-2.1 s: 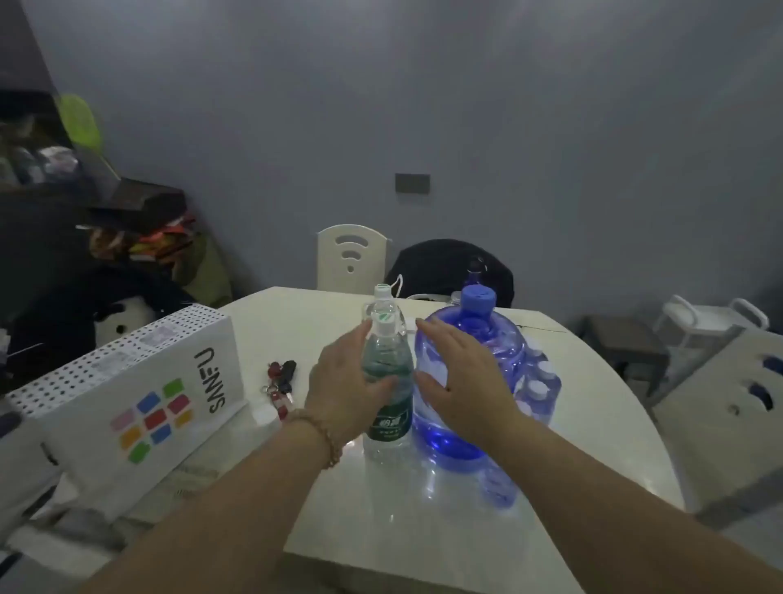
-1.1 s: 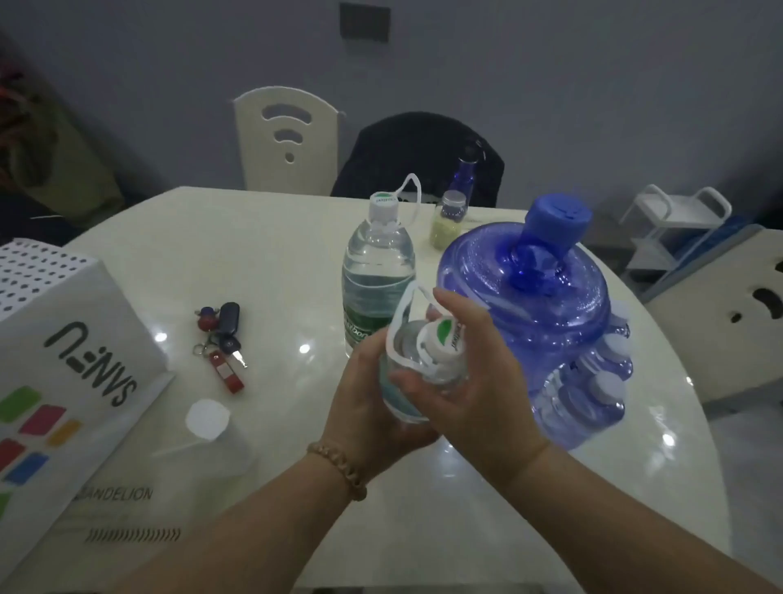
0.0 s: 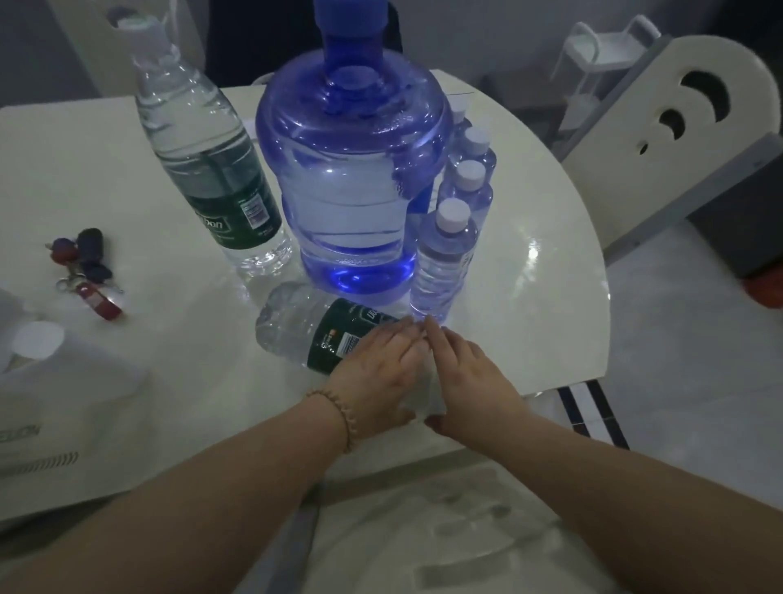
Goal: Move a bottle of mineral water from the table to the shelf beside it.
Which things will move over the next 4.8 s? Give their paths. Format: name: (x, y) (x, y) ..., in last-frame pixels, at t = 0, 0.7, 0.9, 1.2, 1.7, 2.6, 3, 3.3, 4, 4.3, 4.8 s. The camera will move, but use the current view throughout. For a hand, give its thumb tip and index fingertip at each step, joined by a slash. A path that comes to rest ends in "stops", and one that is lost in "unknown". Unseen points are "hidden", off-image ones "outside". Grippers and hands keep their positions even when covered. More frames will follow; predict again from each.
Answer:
large water bottle with green label: (355, 343) (376, 359) (418, 362) (570, 334) outside outside (768, 44) (714, 38) (648, 51) (632, 62) (616, 75)
left hand: (415, 411)/(430, 333) (350, 385)/(389, 313) (399, 398)/(435, 320) (608, 373)/(695, 298) outside outside outside (747, 7)/outside (672, 8)/outside (643, 20)/(676, 7) (623, 36)/(656, 26)
right hand: (421, 423)/(427, 318) (421, 418)/(410, 321) (486, 433)/(470, 326) (705, 439)/(724, 312) outside outside outside outside (702, 21)/outside (667, 32)/(682, 11) (641, 43)/(659, 28)

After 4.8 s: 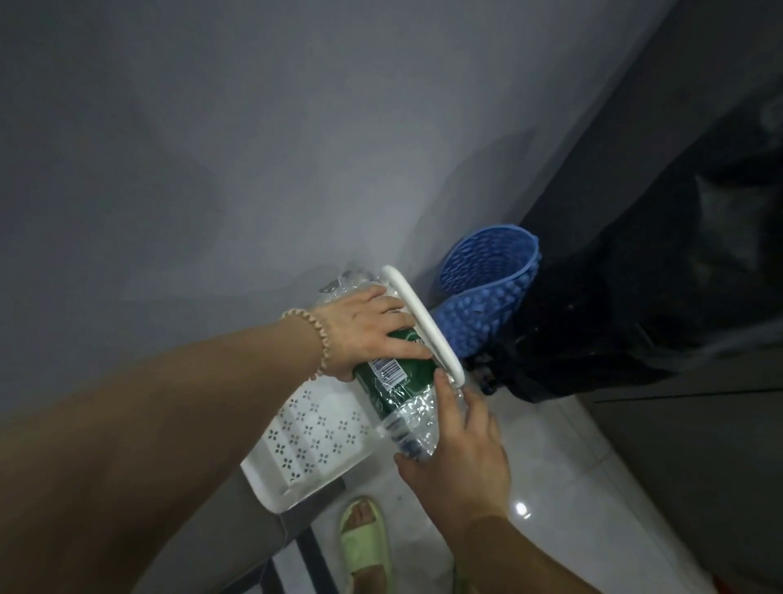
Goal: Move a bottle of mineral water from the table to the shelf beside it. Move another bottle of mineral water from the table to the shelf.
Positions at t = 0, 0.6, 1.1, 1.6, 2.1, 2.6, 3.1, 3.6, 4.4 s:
large water bottle with green label: (395, 374) (392, 367) (379, 390) (376, 398) stops
left hand: (355, 372)/(431, 344) (358, 358)/(414, 324) (346, 439)/(418, 378) unknown
right hand: (395, 456)/(440, 370) (381, 449)/(432, 366) (413, 509)/(435, 410) unknown

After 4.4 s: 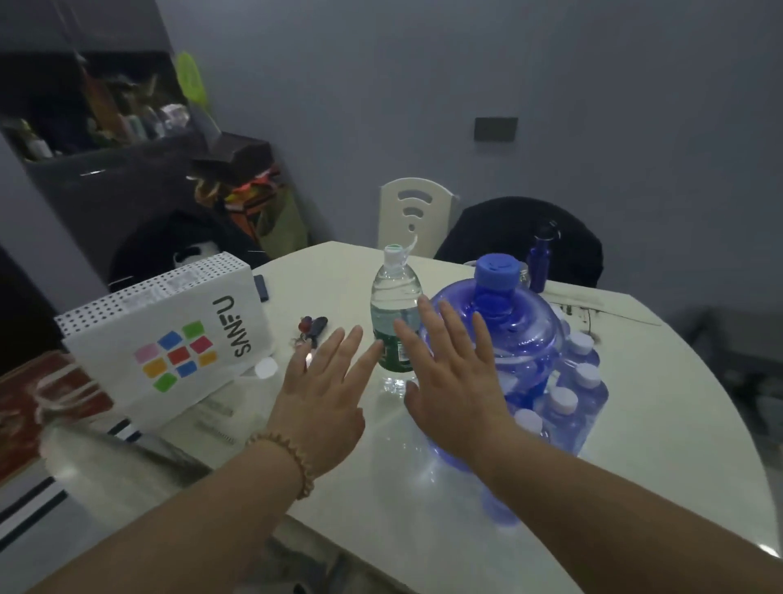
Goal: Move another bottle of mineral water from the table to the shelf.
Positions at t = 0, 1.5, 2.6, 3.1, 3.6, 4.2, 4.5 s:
large water bottle with green label: (396, 316) (373, 369) (381, 434) (385, 457) outside outside outside
left hand: (357, 414)/(371, 343) (372, 411)/(399, 367) (354, 438)/(407, 401) (350, 458)/(398, 421) outside/(543, 559) outside unknown
right hand: (405, 385)/(402, 319) (386, 420)/(382, 370) (363, 483)/(390, 417) (373, 510)/(402, 431) outside unknown

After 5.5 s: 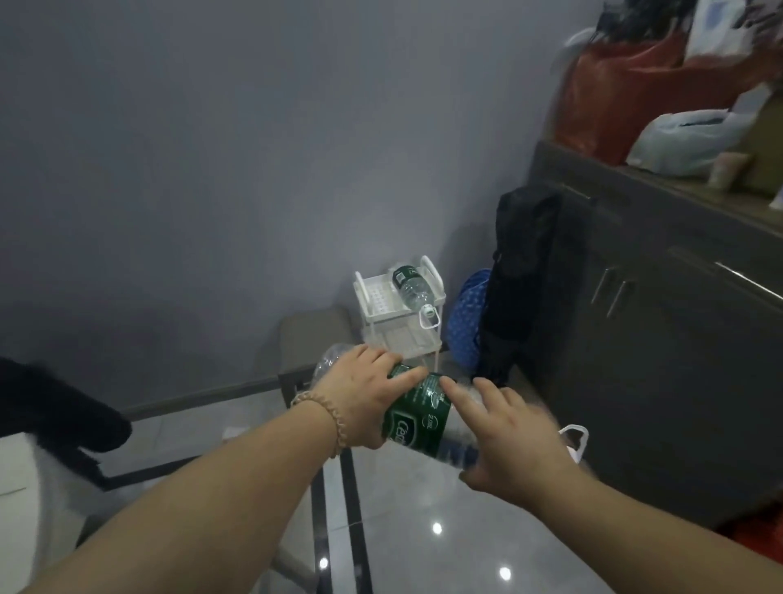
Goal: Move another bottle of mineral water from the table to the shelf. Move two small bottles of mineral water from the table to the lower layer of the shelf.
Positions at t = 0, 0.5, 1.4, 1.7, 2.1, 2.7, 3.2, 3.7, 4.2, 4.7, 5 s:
large water bottle with green label: (426, 413) (412, 337) (390, 305) (384, 310) (386, 316) (387, 317) (381, 298) (384, 295) (384, 295) hidden hidden
left hand: (392, 437)/(427, 367) (387, 330)/(409, 284) (372, 275)/(403, 261) (368, 280)/(398, 270) (372, 283)/(398, 277) (378, 282)/(399, 277) (384, 279)/(403, 259) (418, 259)/(413, 222) (352, 333)/(331, 274) unknown
right hand: (459, 470)/(443, 372) (424, 338)/(418, 280) (381, 284)/(405, 256) (373, 283)/(399, 262) (374, 293)/(399, 269) (374, 296)/(397, 274) (394, 288)/(406, 265) (425, 258)/(430, 226) (355, 336)/(343, 280) outside unknown

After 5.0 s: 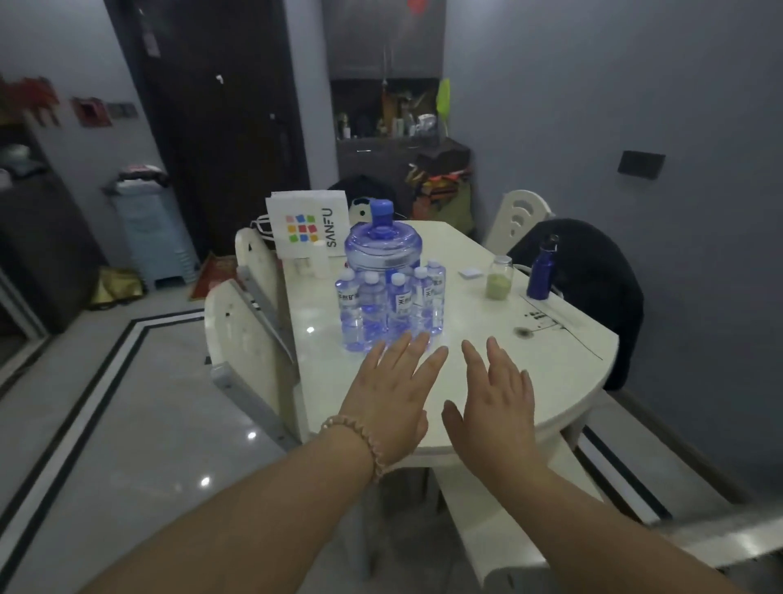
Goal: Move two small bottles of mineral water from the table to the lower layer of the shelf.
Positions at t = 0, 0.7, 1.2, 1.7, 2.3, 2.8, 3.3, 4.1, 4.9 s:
small bluish water bottle with white cap: (351, 311) (351, 311) (344, 311) (335, 310) (335, 342) (342, 348) (349, 348) (417, 424) outside
small bluish water bottle with white cap: (374, 310) (374, 310) (369, 316) (366, 337) (371, 371) (371, 369) (372, 369) (484, 487) outside
left hand: (429, 400)/(442, 337) (334, 298)/(352, 269) (340, 304)/(357, 280) (319, 315)/(336, 306) (310, 367)/(327, 365) (330, 381)/(350, 353) (331, 377)/(351, 352) (371, 548)/(408, 464) outside
right hand: (445, 397)/(469, 338) (355, 304)/(362, 268) (357, 299)/(366, 267) (340, 348)/(343, 322) (332, 407)/(334, 389) (330, 384)/(348, 359) (328, 385)/(345, 361) (370, 570)/(408, 499) outside

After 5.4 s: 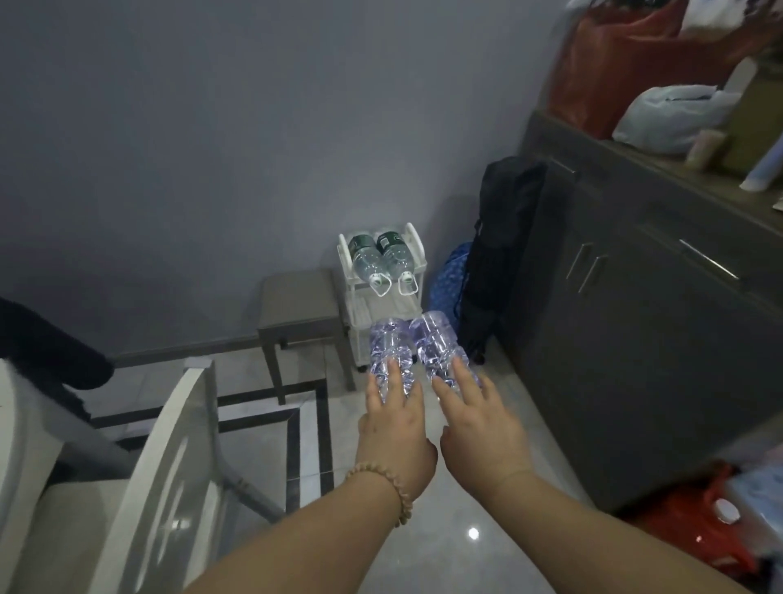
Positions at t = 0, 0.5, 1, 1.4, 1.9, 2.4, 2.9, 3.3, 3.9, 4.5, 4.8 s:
small bluish water bottle with white cap: (391, 356) (404, 304) (384, 302) (386, 309) (393, 300) (393, 303) (394, 300) (394, 299) (394, 296) hidden hidden
small bluish water bottle with white cap: (440, 350) (433, 300) (407, 304) (406, 307) (408, 301) (406, 301) (408, 301) (407, 299) (407, 298) hidden hidden
left hand: (429, 431)/(414, 368) (431, 353)/(416, 314) (406, 338)/(395, 311) (406, 329)/(396, 311) (404, 309)/(403, 299) (405, 317)/(401, 304) (399, 315)/(399, 300) (398, 317)/(398, 304) (394, 322)/(391, 307) (374, 303)/(373, 271) (335, 260)/(311, 205)
right hand: (445, 425)/(435, 368) (441, 352)/(430, 318) (408, 343)/(403, 319) (407, 331)/(405, 312) (411, 321)/(407, 306) (406, 324)/(404, 306) (408, 321)/(405, 307) (401, 322)/(403, 303) (408, 329)/(408, 309) (397, 279)/(386, 259) (345, 233)/(333, 204)

